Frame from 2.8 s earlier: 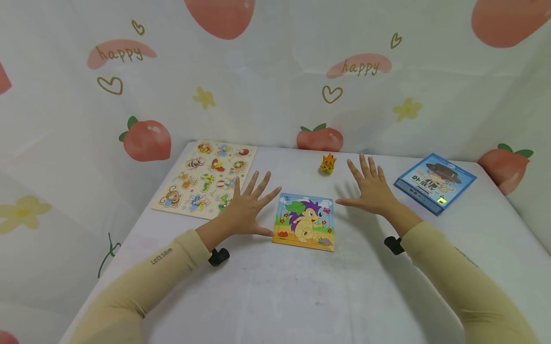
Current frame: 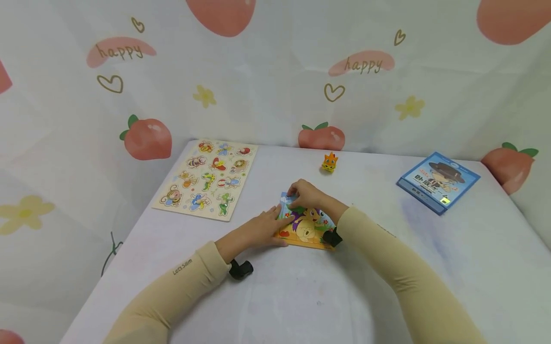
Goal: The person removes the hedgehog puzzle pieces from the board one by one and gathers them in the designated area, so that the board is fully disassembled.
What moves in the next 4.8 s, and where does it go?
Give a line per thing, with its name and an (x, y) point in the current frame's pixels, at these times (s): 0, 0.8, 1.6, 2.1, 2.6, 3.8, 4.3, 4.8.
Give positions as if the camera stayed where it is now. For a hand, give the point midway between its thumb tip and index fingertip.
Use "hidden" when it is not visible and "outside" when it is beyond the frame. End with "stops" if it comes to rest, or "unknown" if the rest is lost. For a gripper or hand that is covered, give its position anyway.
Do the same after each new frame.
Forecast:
puzzle piece with green tree and sky: (292, 203) (292, 203) (294, 202) (317, 195) (340, 197) (354, 205) stops
right hand: (285, 203) (293, 201) (295, 195) (319, 189) (342, 191) (355, 199) (356, 200) (351, 196)

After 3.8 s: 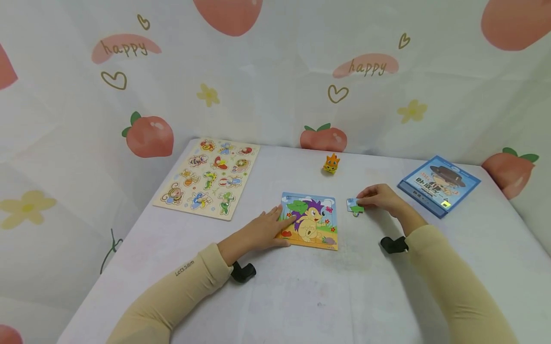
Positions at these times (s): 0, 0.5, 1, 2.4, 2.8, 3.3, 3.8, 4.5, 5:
right hand: (356, 201) (357, 202) (353, 198) (301, 199) (300, 200) (300, 199) (304, 198) (311, 199) (311, 199)

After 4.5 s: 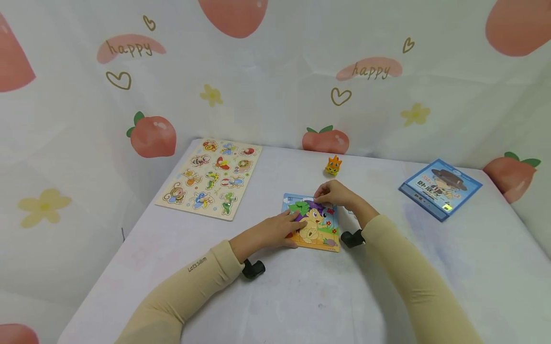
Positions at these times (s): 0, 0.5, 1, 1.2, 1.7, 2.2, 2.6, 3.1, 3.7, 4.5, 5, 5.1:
puzzle piece with purple spikes and green leaves: (311, 204) (311, 204) (321, 201) (329, 200) (352, 199) (369, 201) (378, 204) (380, 208) stops
right hand: (313, 200) (313, 200) (325, 196) (334, 195) (356, 193) (371, 196) (382, 199) (385, 203) (383, 208) stops

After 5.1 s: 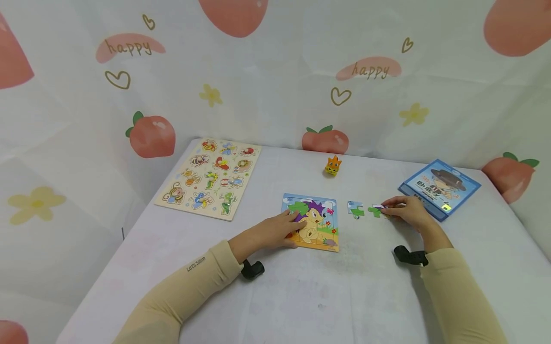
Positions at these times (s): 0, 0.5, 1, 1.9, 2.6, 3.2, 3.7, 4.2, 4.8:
right hand: (382, 208) (382, 208) (380, 205) (330, 196) (317, 202) (318, 205) (319, 202) (326, 203) (327, 202)

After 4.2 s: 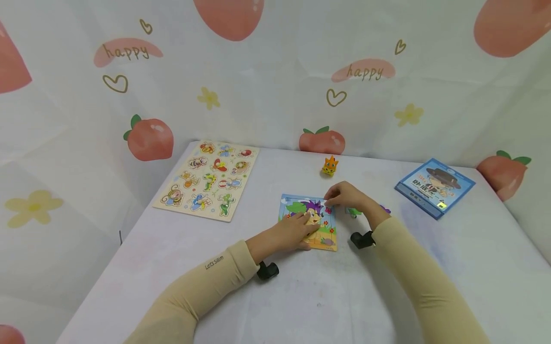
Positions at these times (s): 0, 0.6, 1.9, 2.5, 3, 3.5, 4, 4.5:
puzzle piece with pink butterfly and sky: (325, 208) (326, 207) (362, 200) (383, 202) (395, 208) (405, 211) stops
right hand: (323, 203) (325, 202) (362, 194) (384, 197) (395, 201) (406, 203) stops

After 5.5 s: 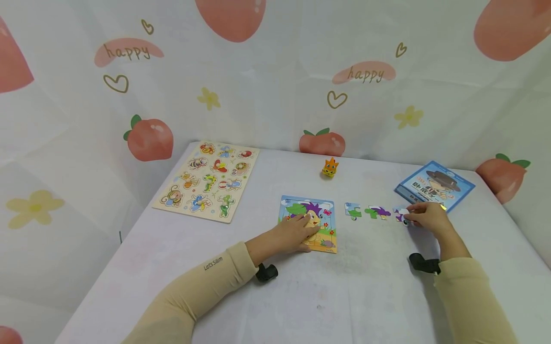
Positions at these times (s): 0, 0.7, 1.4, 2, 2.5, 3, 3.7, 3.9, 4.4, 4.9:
left hand: (314, 241) (314, 241) (314, 240) (301, 226) (288, 220) (286, 222) unknown
right hand: (406, 214) (405, 214) (405, 213) (394, 205) (349, 201) (310, 207) (293, 218) (294, 216) (296, 217) (299, 213)

